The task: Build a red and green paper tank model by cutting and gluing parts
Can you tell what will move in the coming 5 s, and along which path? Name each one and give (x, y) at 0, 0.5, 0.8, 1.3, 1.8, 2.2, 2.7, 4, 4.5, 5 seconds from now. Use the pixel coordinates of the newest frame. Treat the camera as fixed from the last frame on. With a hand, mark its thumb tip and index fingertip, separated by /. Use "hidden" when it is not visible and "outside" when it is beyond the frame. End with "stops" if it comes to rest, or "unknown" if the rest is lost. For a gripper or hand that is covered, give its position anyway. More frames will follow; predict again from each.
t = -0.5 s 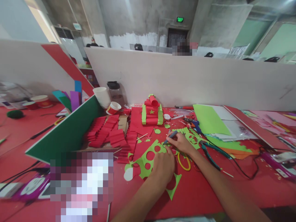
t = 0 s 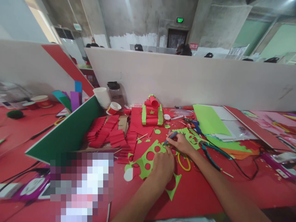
green paper sheet with circular holes: (149, 162) (149, 161) (149, 161) (149, 162) (148, 162) (149, 161) (149, 162) (159, 164) stops
left hand: (167, 159)/(167, 146) (167, 159)/(167, 146) (167, 159)/(167, 146) (167, 158)/(167, 147) (167, 158)/(167, 146) (167, 158)/(167, 146) (167, 158)/(167, 147) (161, 145)/(161, 142) (163, 147)/(164, 144) (160, 146)/(162, 145)
right hand: (167, 139)/(168, 140) (168, 137)/(168, 139) (168, 137)/(169, 139) (170, 137)/(171, 139) (170, 137)/(171, 140) (170, 138)/(171, 140) (168, 139)/(168, 140) (172, 143)/(169, 140) stops

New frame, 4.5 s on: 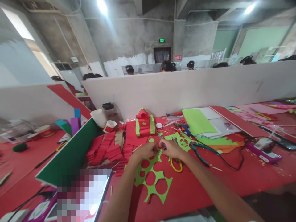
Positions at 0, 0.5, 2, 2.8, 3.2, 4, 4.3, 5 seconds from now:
gray pen: (164, 146) (164, 145) (171, 137) (165, 136) (162, 133) (162, 133) (162, 133) (166, 144)
left hand: (157, 154)/(157, 151) (154, 154)/(156, 152) (147, 143)/(148, 142) (151, 141)/(154, 138) (154, 138)/(155, 137) (157, 139)/(158, 138) (158, 136)/(160, 140) (146, 139)/(147, 140)
right hand: (165, 152)/(161, 148) (164, 151)/(162, 148) (166, 141)/(166, 138) (160, 139)/(161, 136) (160, 133)/(160, 133) (162, 132)/(161, 136) (160, 135)/(159, 134) (163, 149)/(162, 145)

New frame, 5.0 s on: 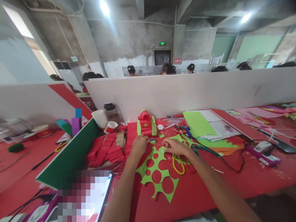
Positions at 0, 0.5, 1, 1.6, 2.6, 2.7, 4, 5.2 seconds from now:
green paper sheet with circular holes: (156, 167) (156, 166) (156, 158) (155, 156) (150, 153) (150, 153) (154, 155) (151, 156)
yellow-handled scissors: (177, 162) (177, 162) (177, 162) (179, 160) (171, 150) (171, 150) (167, 150) (166, 150)
left hand: (148, 140)/(148, 141) (162, 143)/(160, 146) (157, 144)/(156, 139) (157, 141)/(154, 138) (151, 132)/(149, 136) (151, 132)/(149, 136) (157, 133)/(154, 136) (156, 133)/(153, 137)
right hand: (165, 151)/(163, 146) (163, 147)/(163, 143) (172, 146)/(174, 141) (181, 163)/(181, 159) (165, 148)/(165, 148) unknown

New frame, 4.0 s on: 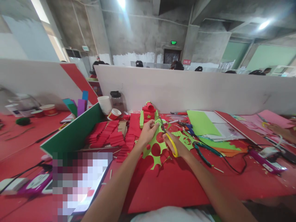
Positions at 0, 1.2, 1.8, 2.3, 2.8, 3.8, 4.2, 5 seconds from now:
green paper sheet with circular holes: (155, 142) (153, 143) (150, 143) (149, 144) (148, 145) (146, 146) (144, 146) (152, 133)
yellow-handled scissors: (169, 139) (169, 139) (169, 138) (171, 138) (171, 139) (171, 139) (173, 138) (175, 137)
left hand: (160, 123)/(157, 127) (160, 123)/(156, 127) (161, 125)/(156, 129) (161, 126)/(156, 130) (161, 126)/(156, 130) (161, 128)/(156, 131) (161, 127)/(156, 127) (170, 142)/(167, 141)

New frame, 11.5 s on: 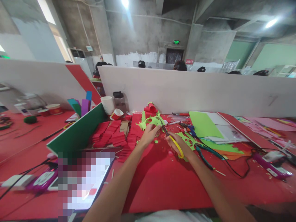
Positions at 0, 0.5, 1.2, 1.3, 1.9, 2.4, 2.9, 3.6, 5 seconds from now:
green paper sheet with circular holes: (152, 121) (151, 122) (152, 122) (152, 122) (152, 121) (153, 121) (153, 121) (157, 122) (159, 124)

